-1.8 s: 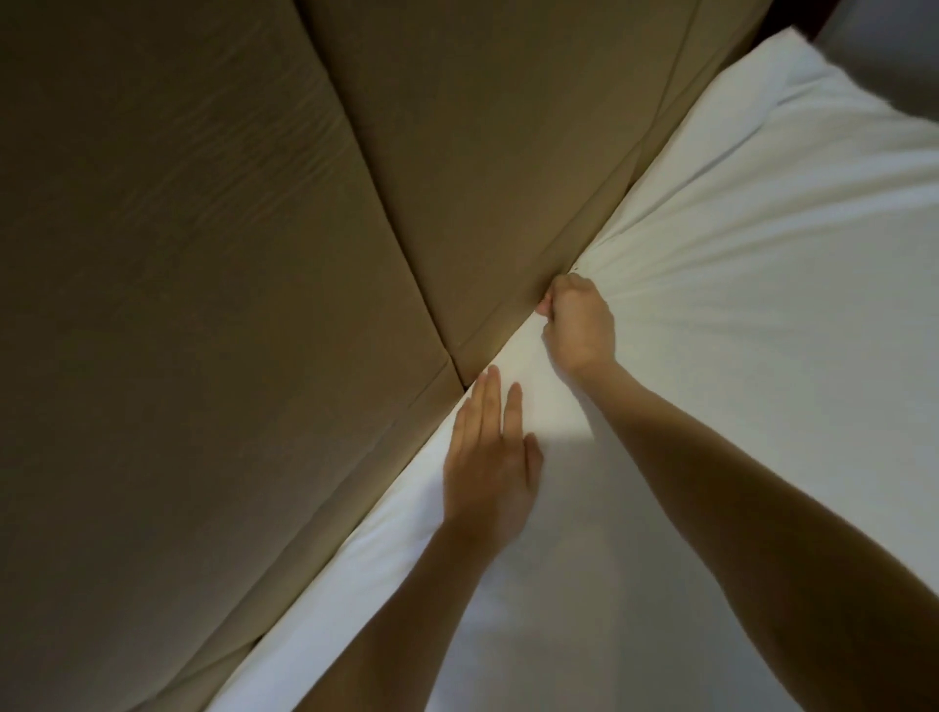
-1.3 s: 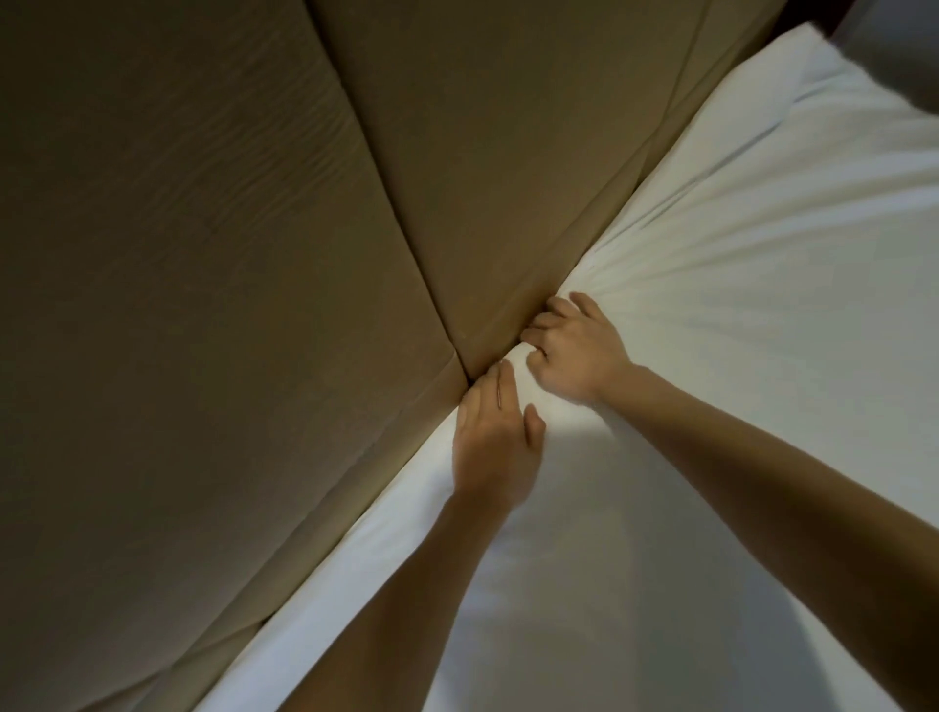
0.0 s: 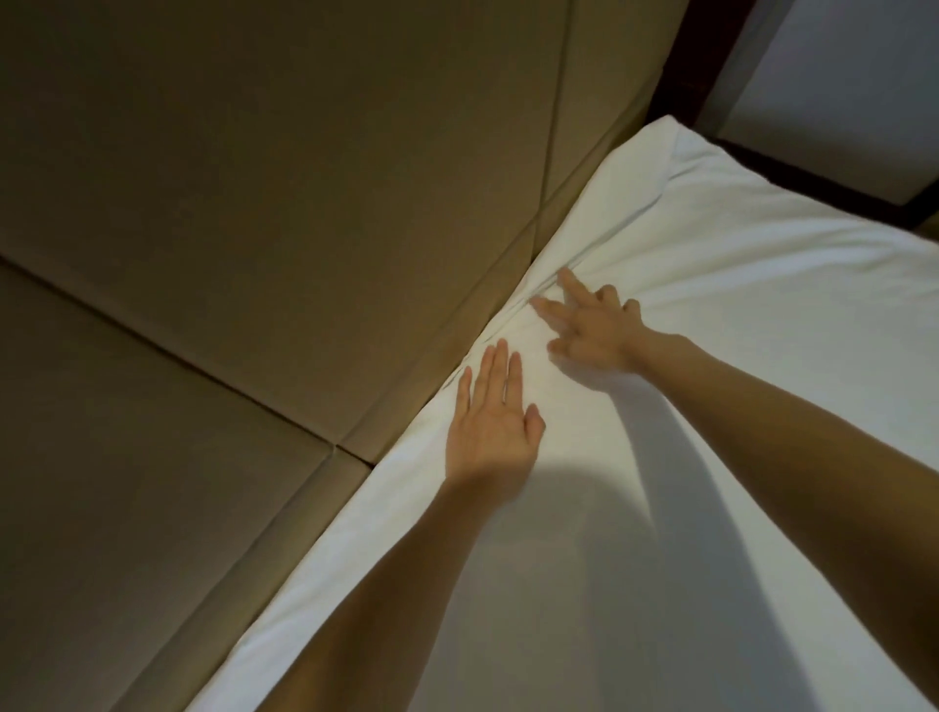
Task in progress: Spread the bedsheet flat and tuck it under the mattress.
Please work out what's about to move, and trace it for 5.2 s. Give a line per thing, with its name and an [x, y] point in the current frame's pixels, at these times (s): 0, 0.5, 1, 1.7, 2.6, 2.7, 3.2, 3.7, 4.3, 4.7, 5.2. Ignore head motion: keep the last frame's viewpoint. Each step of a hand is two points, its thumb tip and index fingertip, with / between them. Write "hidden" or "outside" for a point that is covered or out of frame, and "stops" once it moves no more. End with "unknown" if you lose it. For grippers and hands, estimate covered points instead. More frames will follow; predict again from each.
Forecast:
white bedsheet: [660, 470] [637, 426] [623, 413] [628, 395] [624, 387] [625, 385] [643, 366] [637, 364] [654, 350] [646, 343] [656, 340]
left hand: [530, 401]/[513, 350] [552, 350]/[506, 320] [542, 341]/[517, 305] [551, 314]/[517, 318] [536, 299]/[534, 306] [535, 297]/[533, 308] [570, 289]/[548, 255] [578, 288]/[547, 258] [607, 274]/[568, 238] [601, 270]/[571, 235] [606, 261]/[590, 222]
right hand: [547, 339]/[534, 290] [528, 297]/[531, 280] [542, 279]/[545, 268] [575, 257]/[568, 240] [568, 239]/[578, 228] [567, 241]/[577, 231] [575, 230]/[568, 233] [596, 209]/[597, 200] [603, 190]/[601, 203] [612, 175]/[622, 186] [701, 165]/[723, 148]

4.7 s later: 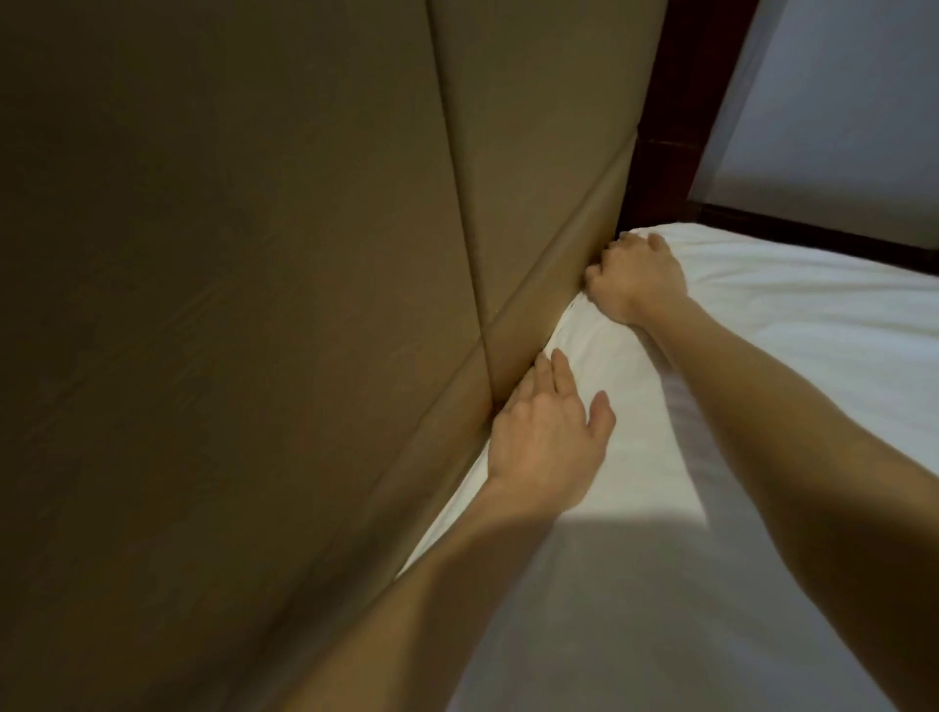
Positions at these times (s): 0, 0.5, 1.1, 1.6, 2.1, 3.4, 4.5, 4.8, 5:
white bedsheet: [682, 484] [696, 477] [689, 456] [716, 450] [693, 454] [768, 514] [867, 665] stops
left hand: [597, 390]/[549, 342] [603, 376]/[572, 322] [599, 378]/[585, 332] [602, 379]/[589, 323] [608, 379]/[590, 323] [582, 382]/[538, 378] outside unknown
right hand: [594, 257]/[609, 268] [708, 233]/[731, 210] [698, 222]/[727, 201] [675, 237]/[660, 234] [616, 251]/[618, 252] [589, 323]/[567, 332] outside unknown

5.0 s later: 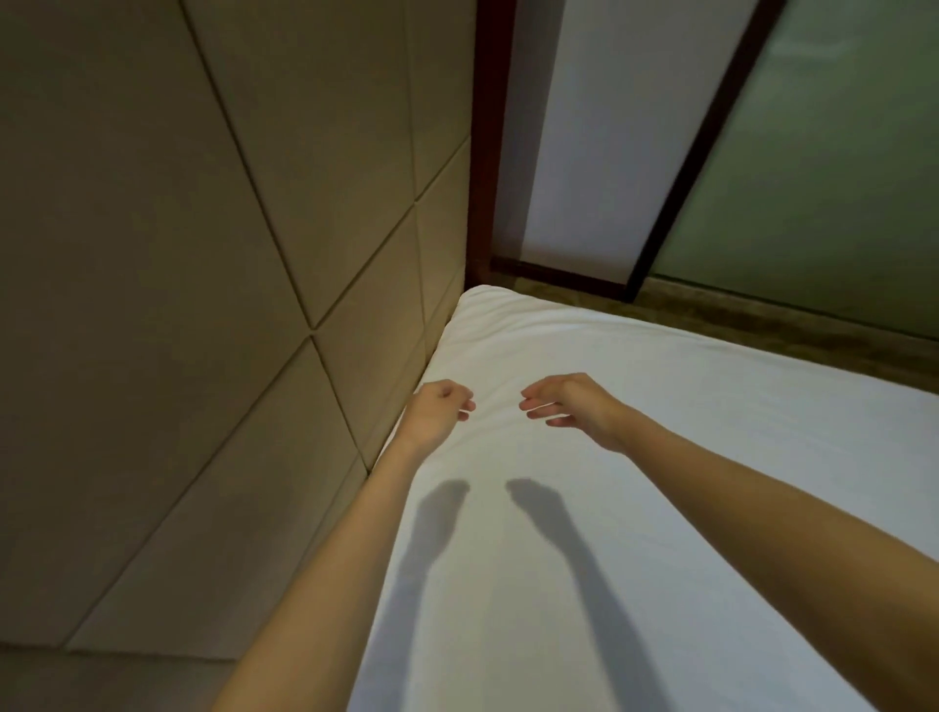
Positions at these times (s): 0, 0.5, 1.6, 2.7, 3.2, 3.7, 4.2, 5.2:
white bedsheet: [624, 499] [624, 499] [624, 499] outside outside outside outside outside
left hand: [460, 392]/[472, 401] [567, 541]/[578, 545] outside outside outside outside outside outside
right hand: [532, 397]/[522, 396] [693, 570]/[664, 561] outside outside outside outside outside outside

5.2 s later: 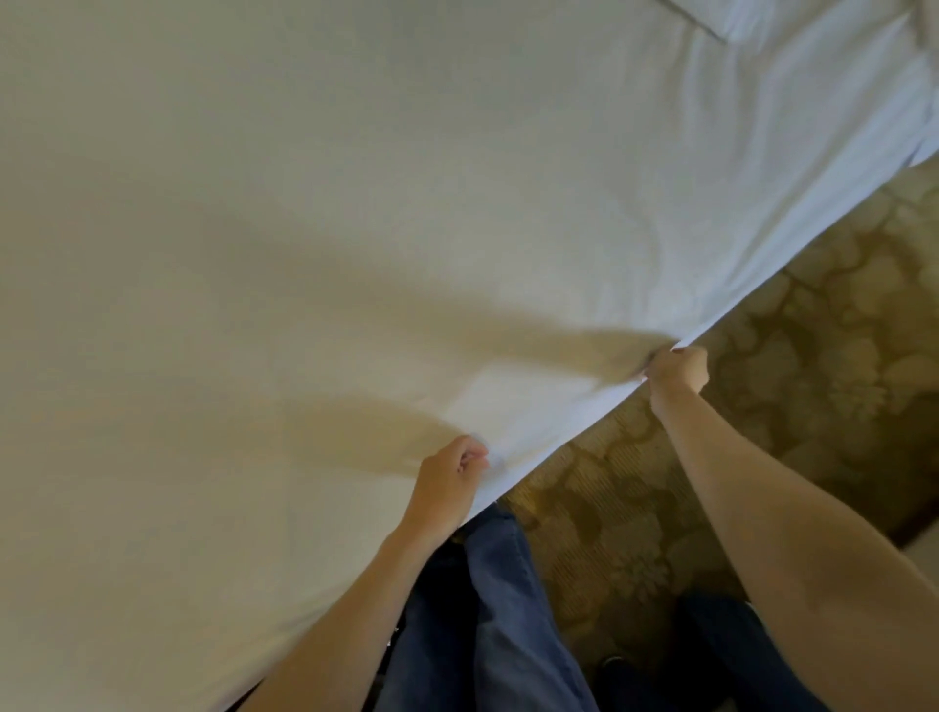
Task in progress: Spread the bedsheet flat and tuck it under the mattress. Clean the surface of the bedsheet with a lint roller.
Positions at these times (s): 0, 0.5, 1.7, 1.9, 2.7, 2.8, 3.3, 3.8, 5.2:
white bedsheet: [381, 250] [240, 216] stops
left hand: [476, 460]/[489, 457] [306, 464]/[326, 461] outside outside outside outside outside outside outside
right hand: [669, 355]/[675, 354] [481, 393]/[479, 385] outside outside outside outside outside outside outside

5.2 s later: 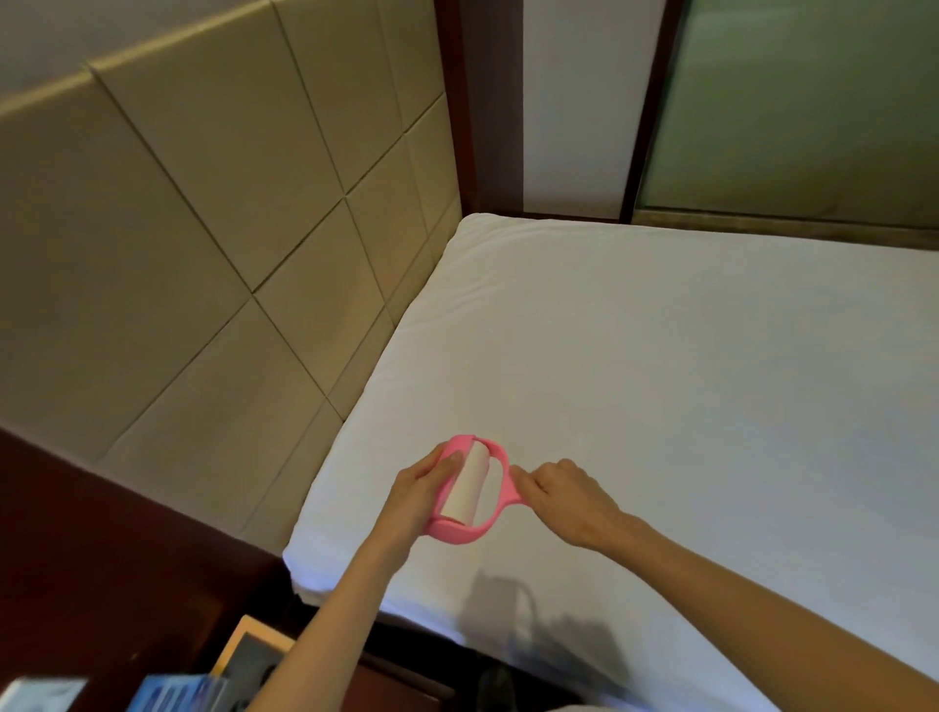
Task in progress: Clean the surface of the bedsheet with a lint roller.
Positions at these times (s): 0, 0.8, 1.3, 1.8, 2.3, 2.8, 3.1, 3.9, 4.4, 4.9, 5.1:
pink lint roller: [491, 489] [495, 476] [486, 481] [474, 475] [495, 488] [482, 548] [491, 545] [478, 573] [516, 554] [492, 518] [440, 496]
pink lint roller cover: [448, 474] [447, 466] [435, 475] [424, 464] [398, 506] [380, 668] outside outside outside stops
left hand: [464, 452]/[463, 446] [453, 440]/[445, 426] [446, 447]/[450, 436] [421, 442]/[411, 428] [396, 478]/[374, 462] [380, 654]/[332, 639] outside/[332, 709] [367, 698]/[340, 675] [396, 642]/[392, 625] [422, 576]/[383, 550] [427, 569]/[375, 547]
right hand: [512, 465]/[553, 505] [507, 495]/[543, 498] [506, 498]/[535, 500] [489, 489]/[530, 491] [505, 503]/[546, 510] [494, 559]/[524, 562] [516, 570]/[523, 561] [504, 602]/[504, 590] [533, 572]/[543, 573] [511, 530]/[515, 525] [457, 506]/[465, 501]

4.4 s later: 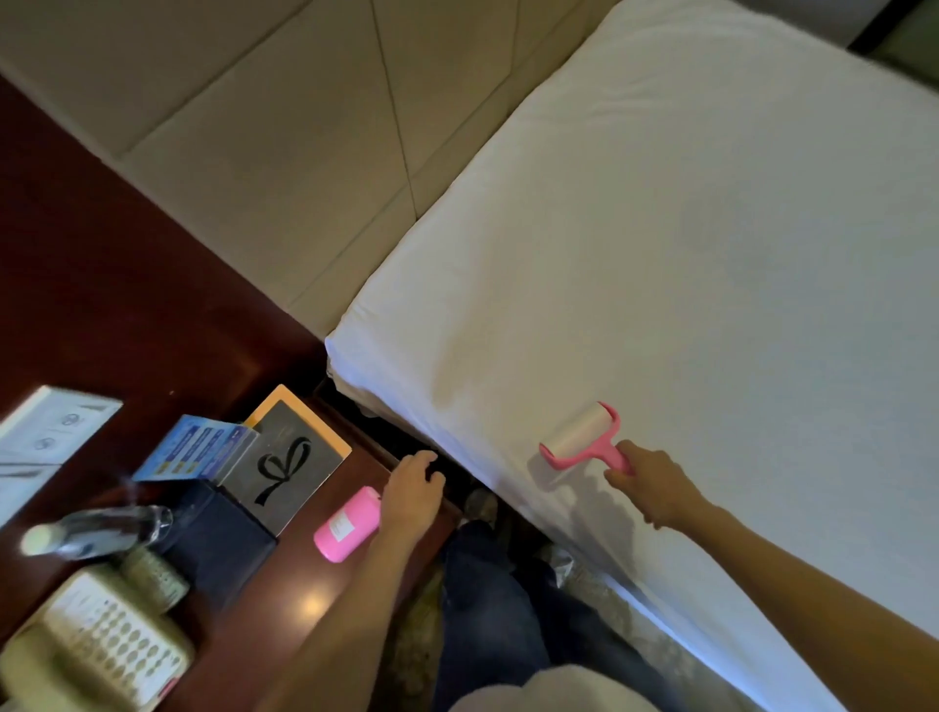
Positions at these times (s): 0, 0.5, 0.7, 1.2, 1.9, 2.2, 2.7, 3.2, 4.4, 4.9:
pink lint roller: [593, 442] [565, 388] [516, 346] [428, 277] [572, 360] [660, 407] [682, 357] [597, 280] [602, 273] [683, 329]
left hand: [436, 472]/[433, 452] [471, 416]/[436, 377] [475, 410]/[427, 369] [474, 415]/[429, 370] [467, 414]/[426, 373] [460, 402]/[434, 373] [506, 353]/[497, 315] [478, 303]/[458, 246] [470, 305]/[458, 254] [473, 277]/[456, 254]
right hand: [610, 469]/[620, 473] [586, 411]/[589, 406] [532, 364]/[541, 361] [442, 289]/[448, 286] [595, 373]/[601, 372] [687, 420]/[693, 422] [710, 379]/[715, 381] [614, 295]/[620, 297] [625, 285]/[627, 291] [710, 343]/[709, 347]

